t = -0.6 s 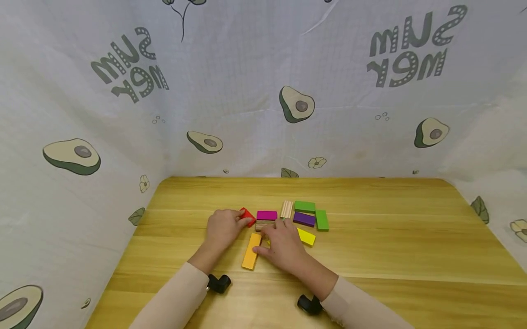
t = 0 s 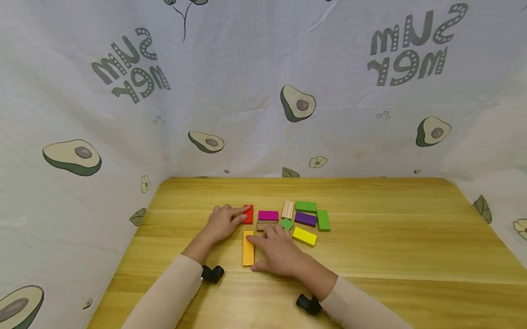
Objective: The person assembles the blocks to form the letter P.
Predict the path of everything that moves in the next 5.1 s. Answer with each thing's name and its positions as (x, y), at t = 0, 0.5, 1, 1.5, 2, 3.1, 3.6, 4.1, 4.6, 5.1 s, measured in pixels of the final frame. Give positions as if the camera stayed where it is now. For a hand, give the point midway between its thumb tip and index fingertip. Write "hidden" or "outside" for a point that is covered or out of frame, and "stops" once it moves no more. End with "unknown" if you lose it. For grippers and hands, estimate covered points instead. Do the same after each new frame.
red block: (248, 214) (250, 204) (250, 199) stops
long orange block: (249, 248) (248, 228) (246, 220) (246, 220) (248, 218) stops
pale striped wooden block: (288, 209) (288, 209) (288, 209) (288, 209) (289, 209) (244, 240) stops
yellow block: (305, 237) (305, 237) (305, 237) (305, 237) (305, 237) (305, 237) (305, 237) (305, 235) (296, 244) (243, 263)
left hand: (257, 212) (258, 203) (258, 198) stops
right hand: (258, 254) (258, 233) (256, 226) (261, 219) (298, 212) (252, 242) (255, 237) (315, 239) (304, 249) (254, 268)

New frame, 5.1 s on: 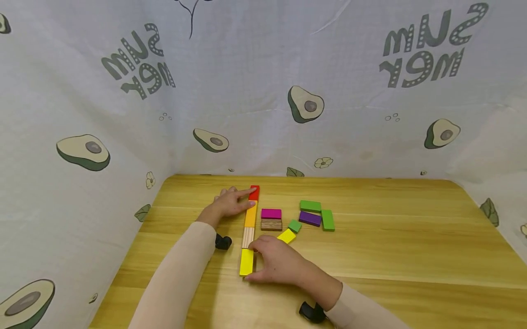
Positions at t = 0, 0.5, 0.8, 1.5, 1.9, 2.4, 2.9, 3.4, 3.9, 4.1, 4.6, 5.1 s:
yellow block: (286, 237) (286, 237) (286, 237) (280, 241) (285, 239) (276, 248) (238, 290) stops
magenta block: (271, 214) (271, 214) (271, 214) (271, 214) (271, 214) (271, 214) (271, 214) (271, 214) (271, 214) (271, 214) (270, 216) (272, 195)
right hand: (257, 267) (250, 262) (249, 262) (289, 246) (296, 246) (286, 254) (249, 295) (244, 289) (243, 296) (242, 295) (283, 219) (287, 199)

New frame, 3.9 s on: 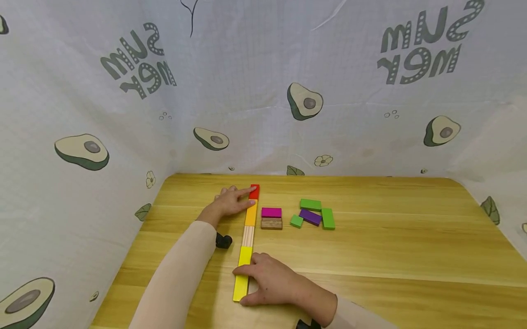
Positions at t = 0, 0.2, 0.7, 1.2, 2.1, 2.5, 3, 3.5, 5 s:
magenta block: (272, 212) (272, 212) (271, 212) (273, 193) (268, 182) stops
green rectangular block: (310, 205) (310, 205) (310, 205) (310, 205) (310, 205) (310, 205) (310, 205) (309, 204) (287, 183)
right hand: (245, 292) (245, 291) (284, 215) (288, 196) (282, 183) (282, 183) (298, 183) (326, 206) (303, 182)

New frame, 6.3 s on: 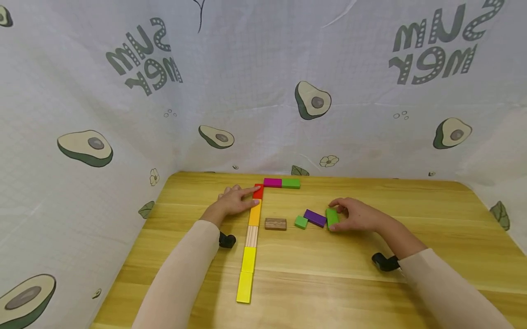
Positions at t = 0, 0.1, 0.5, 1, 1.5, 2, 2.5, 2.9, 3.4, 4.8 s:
green rectangular block: (333, 218) (333, 220) (327, 205) (305, 195) stops
small green square block: (301, 222) (301, 222) (301, 222) (301, 222) (301, 222) (301, 222) (299, 226) (285, 213) (268, 212) (265, 214)
right hand: (338, 218) (344, 222) (340, 206) (319, 196) (317, 197) (315, 201) (310, 229) (296, 219) (279, 214) (299, 231)

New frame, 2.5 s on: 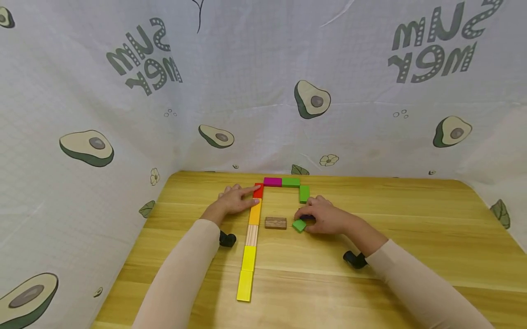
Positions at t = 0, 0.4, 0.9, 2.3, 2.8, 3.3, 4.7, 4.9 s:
small green square block: (299, 225) (285, 212) (268, 211) stops
right hand: (310, 227) (296, 218) (279, 213) (299, 229) (296, 216) (295, 218) (322, 215) (321, 212)

